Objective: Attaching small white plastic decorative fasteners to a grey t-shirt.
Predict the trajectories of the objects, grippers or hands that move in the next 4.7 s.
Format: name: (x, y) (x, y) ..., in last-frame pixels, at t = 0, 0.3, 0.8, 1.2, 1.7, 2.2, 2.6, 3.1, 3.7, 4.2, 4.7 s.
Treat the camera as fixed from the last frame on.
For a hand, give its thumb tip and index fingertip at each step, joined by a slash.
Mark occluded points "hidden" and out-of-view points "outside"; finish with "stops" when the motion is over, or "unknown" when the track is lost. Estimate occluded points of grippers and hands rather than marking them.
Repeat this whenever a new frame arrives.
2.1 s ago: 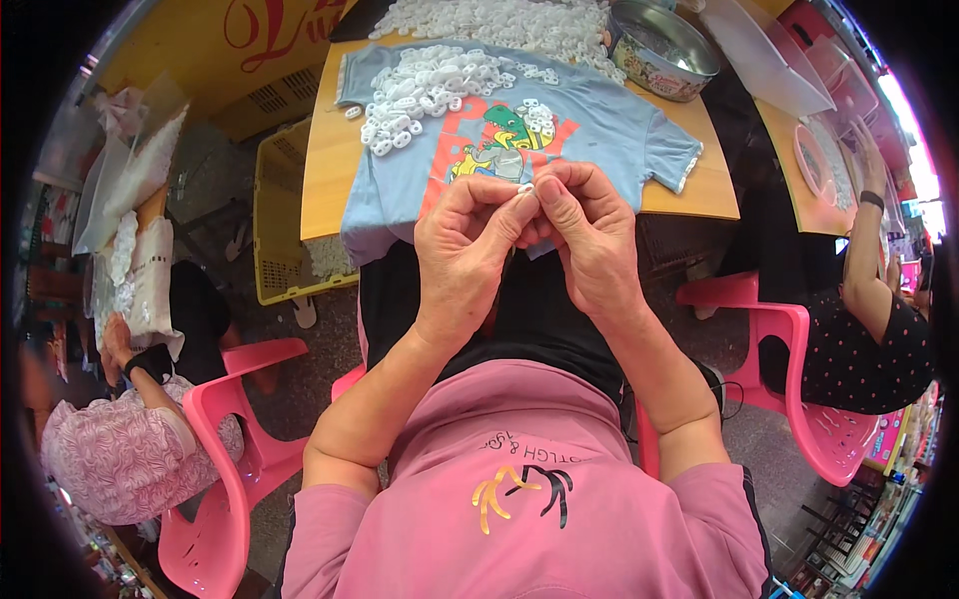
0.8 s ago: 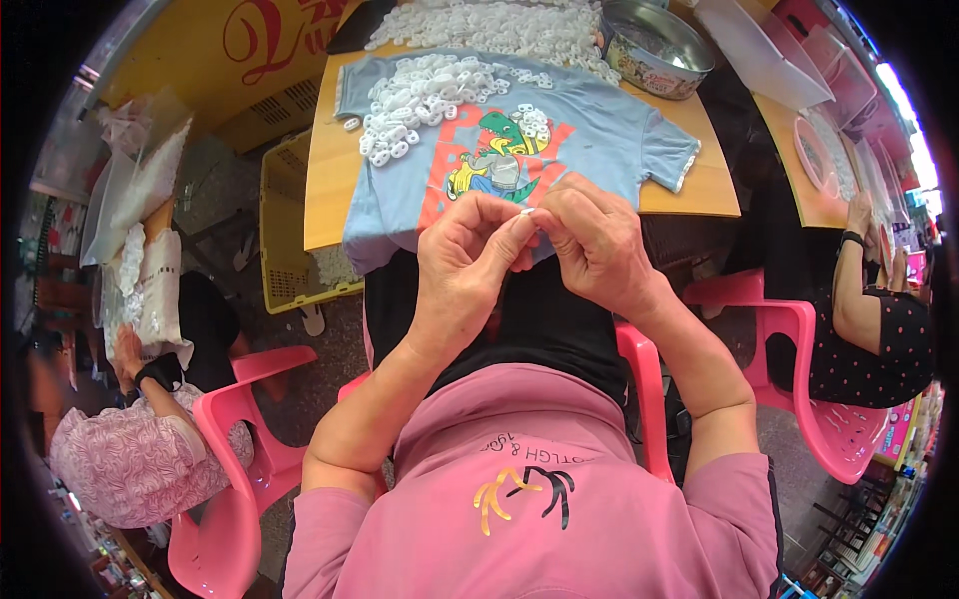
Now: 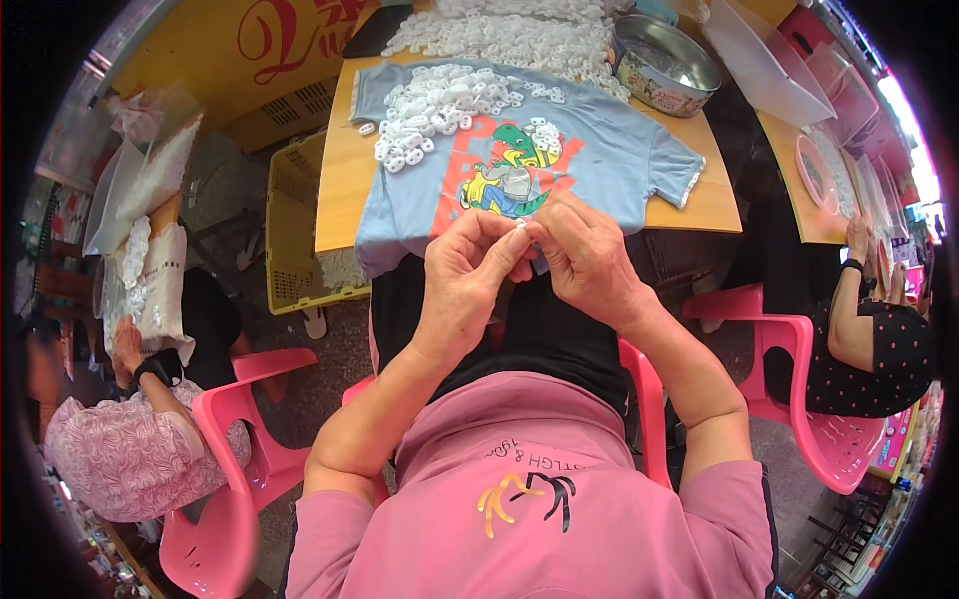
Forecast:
small white plastic ring fastener: (520, 223) (482, 198) (446, 196) (449, 194) (491, 189) (499, 203) (502, 207) (501, 197) (512, 202) stops
white oval plastic fastener: hidden hidden hidden (493, 128) (513, 178) (531, 179) (536, 185) (550, 187) (533, 190) stops
left hand: (527, 234)/(523, 236) (484, 204)/(484, 205) (441, 199)/(448, 202) (448, 200)/(452, 201) (485, 195)/(493, 187) (496, 213)/(500, 202) (497, 214)/(501, 204) (494, 209)/(499, 200) (514, 213)/(512, 203) (515, 217)/(512, 215) (514, 213)/(513, 213)
right hand: (531, 227)/(545, 231) (495, 194)/(509, 199) (468, 120)/(474, 111) (496, 143)/(498, 130) (534, 170)/(521, 166) (547, 186)/(532, 165) (540, 195)/(532, 170) (566, 185)/(554, 173) (557, 191)/(551, 183) (562, 185)/(555, 183) (555, 193)/(548, 188)

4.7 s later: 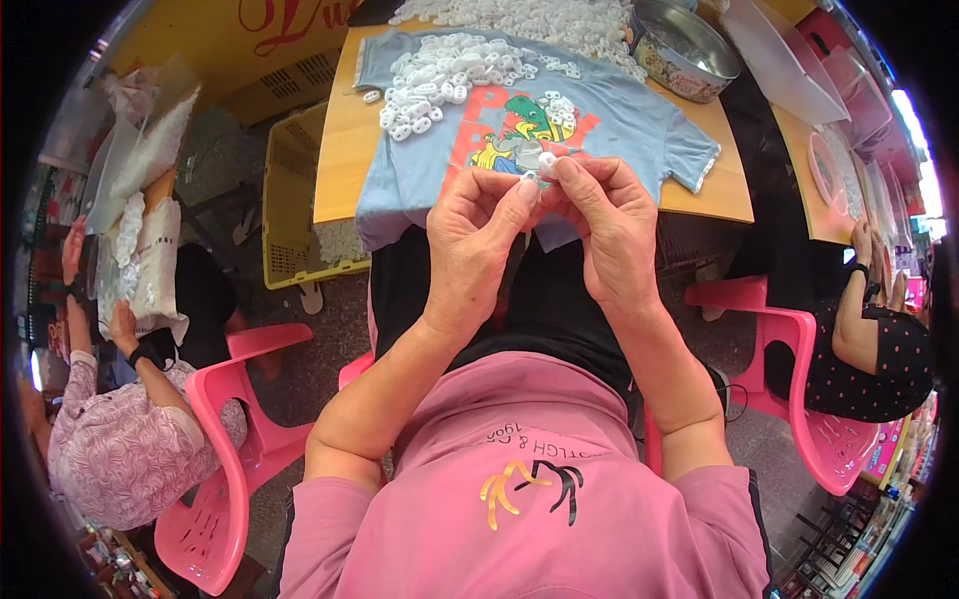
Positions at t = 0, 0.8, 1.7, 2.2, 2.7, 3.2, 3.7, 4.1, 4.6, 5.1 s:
small white plastic ring fastener: (529, 178) (529, 180) (533, 182) (537, 185) (542, 169) (525, 216) (489, 232) (269, 172) hidden hidden
white oval plastic fastener: (548, 165) (552, 171) (549, 174) (543, 175) (546, 163) (526, 211) (490, 231) (269, 172) hidden hidden
left hand: (529, 186)/(527, 186) (529, 186)/(521, 189) (534, 189)/(526, 190) (536, 194)/(529, 194) (537, 183)/(533, 181) (532, 223)/(562, 193) (495, 249)/(530, 228) (283, 169)/(277, 154) (310, 168)/(288, 140) (530, 181)/(523, 164)
right hand: (572, 167)/(564, 162) (577, 170)/(559, 157) (569, 181)/(565, 163) (562, 187)/(558, 169) (565, 180)/(563, 163) (563, 209)/(553, 143) (518, 238)/(520, 157) (597, 124)/(590, 114) (549, 94)/(554, 88) (544, 137)/(535, 134)

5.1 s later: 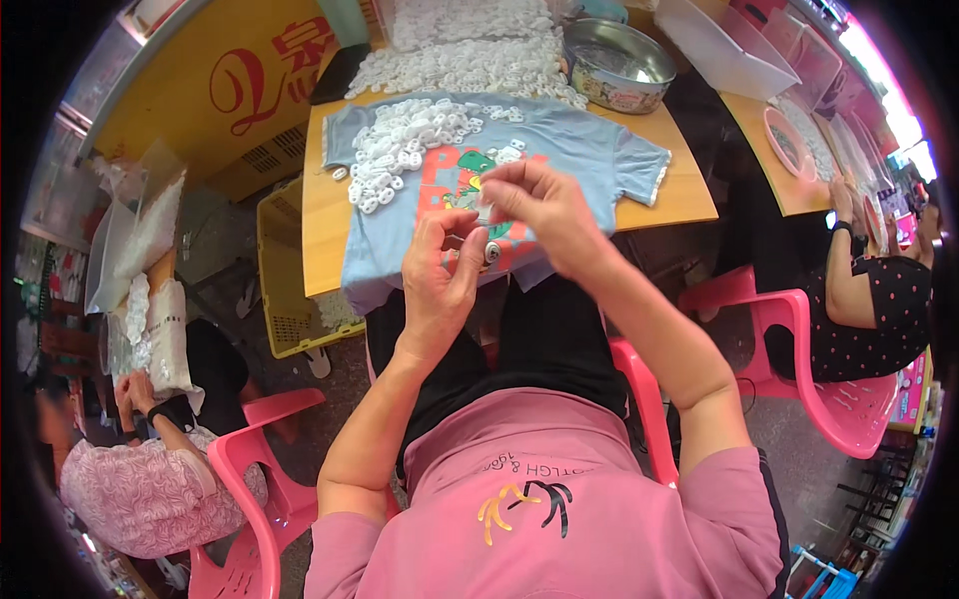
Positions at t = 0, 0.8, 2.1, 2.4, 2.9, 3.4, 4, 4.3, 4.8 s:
small white plastic ring fastener: (484, 214) (509, 244) (491, 238) (502, 244) (506, 248) (503, 251) (483, 232) (494, 249) (504, 261)
left hand: (484, 232)/(475, 218) (506, 257)/(497, 238) (486, 243)/(491, 238) (497, 250)/(500, 246) unknown
right hand: (490, 189)/(483, 187) (529, 240)/(516, 234) (540, 200)/(528, 187) (529, 231)/(515, 231) (528, 232)/(519, 235) (517, 244)/(514, 244) (516, 220)/(506, 225) (514, 243)/(517, 226) (512, 265)/(517, 259)

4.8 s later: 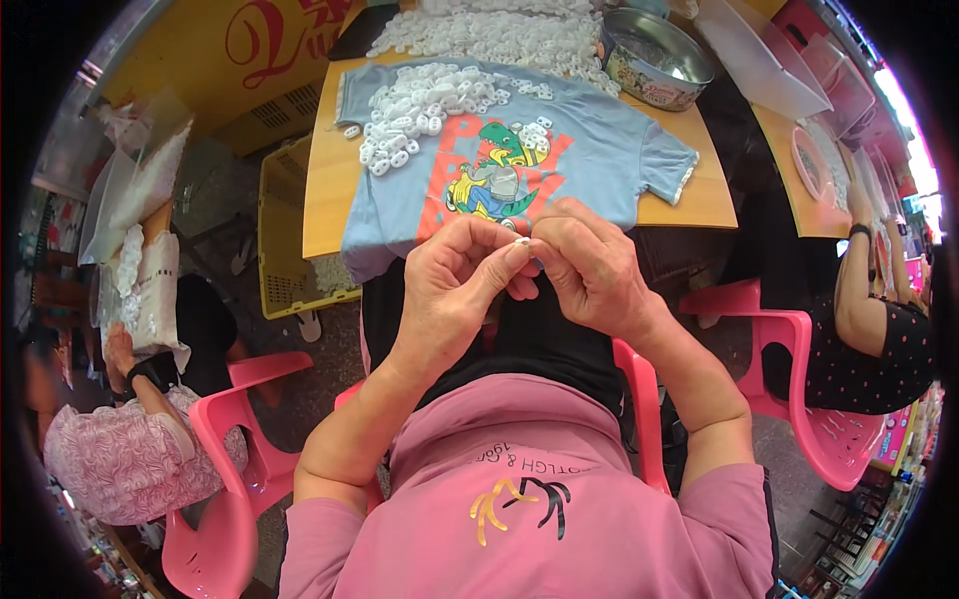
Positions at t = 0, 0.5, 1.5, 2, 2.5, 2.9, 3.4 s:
small white plastic ring fastener: (523, 241) (476, 214) (450, 200) (482, 196) stops
white oval plastic fastener: hidden hidden (482, 153) (505, 180) (504, 186) (496, 184) (503, 187)
left hand: (520, 248)/(520, 245) (474, 219)/(476, 219) (446, 207)/(453, 206) (475, 203)/(482, 199) stops
right hand: (531, 246)/(537, 241) (512, 174)/(510, 171) (503, 150)/(476, 136) (533, 178)/(496, 160) (525, 188)/(499, 165) (517, 192)/(499, 171) (523, 190)/(506, 166)

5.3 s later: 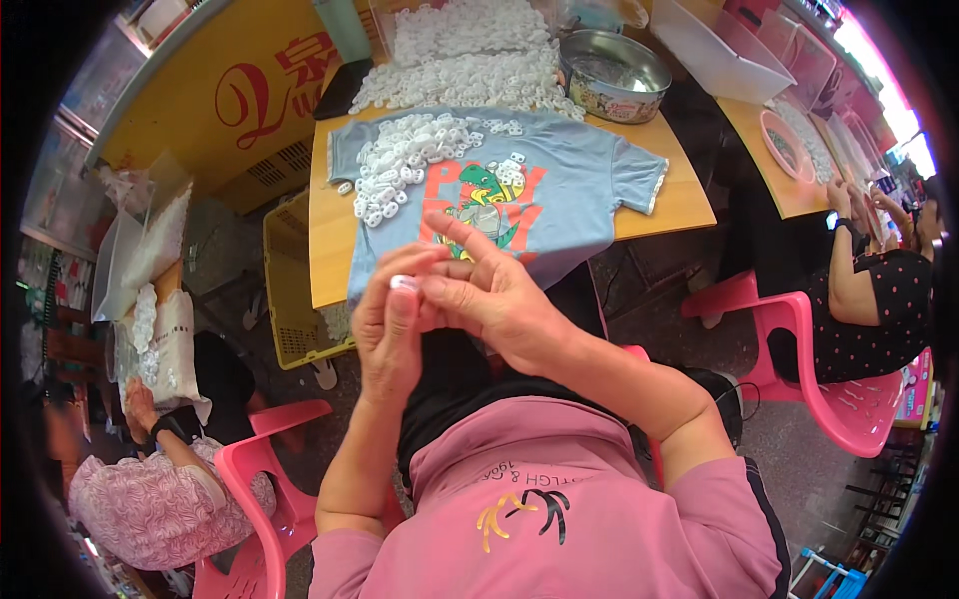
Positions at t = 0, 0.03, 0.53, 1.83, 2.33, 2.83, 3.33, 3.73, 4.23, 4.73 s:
left hand: (401, 285)/(427, 258) (393, 279)/(416, 253) (295, 285)/(273, 271) (531, 297)/(518, 225) (528, 292)/(519, 232) (425, 247)/(419, 222) (392, 215)/(391, 207) (462, 198)/(458, 191) (508, 153)/(506, 145) (515, 157)/(517, 149)
right hand: (439, 279)/(433, 220) (439, 277)/(433, 219) (576, 126)/(570, 120) (580, 137)/(574, 128) (581, 145)/(581, 143) (590, 141)/(593, 140) (565, 171)/(561, 163) (567, 178)/(559, 171) stops

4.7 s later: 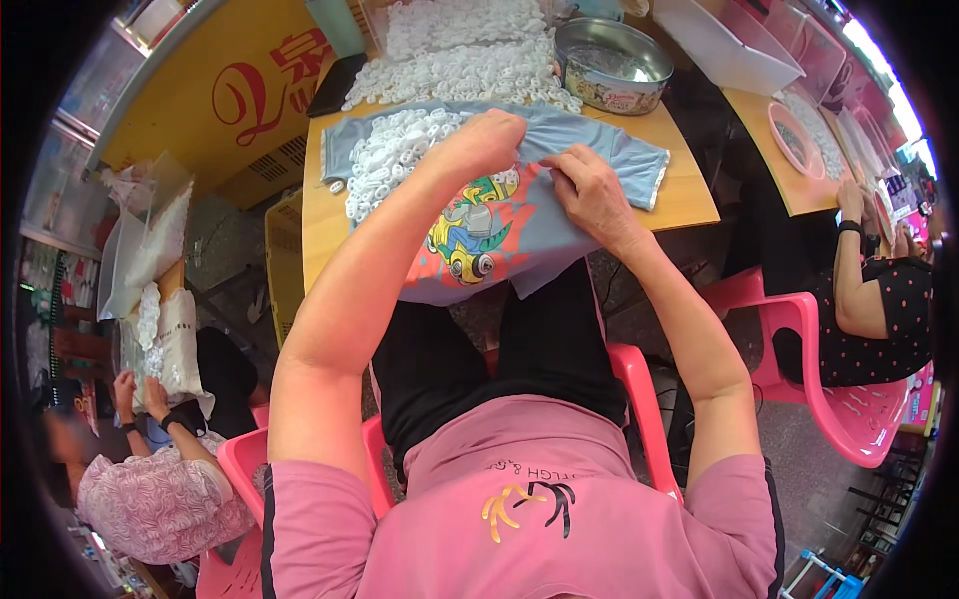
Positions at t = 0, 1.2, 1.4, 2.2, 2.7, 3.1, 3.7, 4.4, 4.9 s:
small white plastic ring fastener: hidden (504, 205) (502, 209) (499, 205) (491, 218) (492, 233) (371, 263) (386, 241) (428, 224)
white oval plastic fastener: hidden (388, 218) (388, 218) (388, 218) (388, 218) (388, 218) (388, 218) (409, 216) (441, 213)
left hand: (510, 151)/(512, 142) (497, 209)/(502, 210) (497, 215)/(503, 215) (504, 210)/(500, 213) (486, 225)/(488, 225) (493, 242)/(493, 244) (369, 271)/(370, 269) (385, 248)/(388, 247) (426, 234)/(427, 233)
right hand: (558, 173)/(551, 165) (530, 182)/(517, 195) (526, 187)/(513, 201) (512, 194)/(511, 204) (509, 216)/(517, 209) (504, 228)/(513, 226) (405, 218)/(406, 214) (417, 208)/(416, 204) (456, 207)/(451, 199)

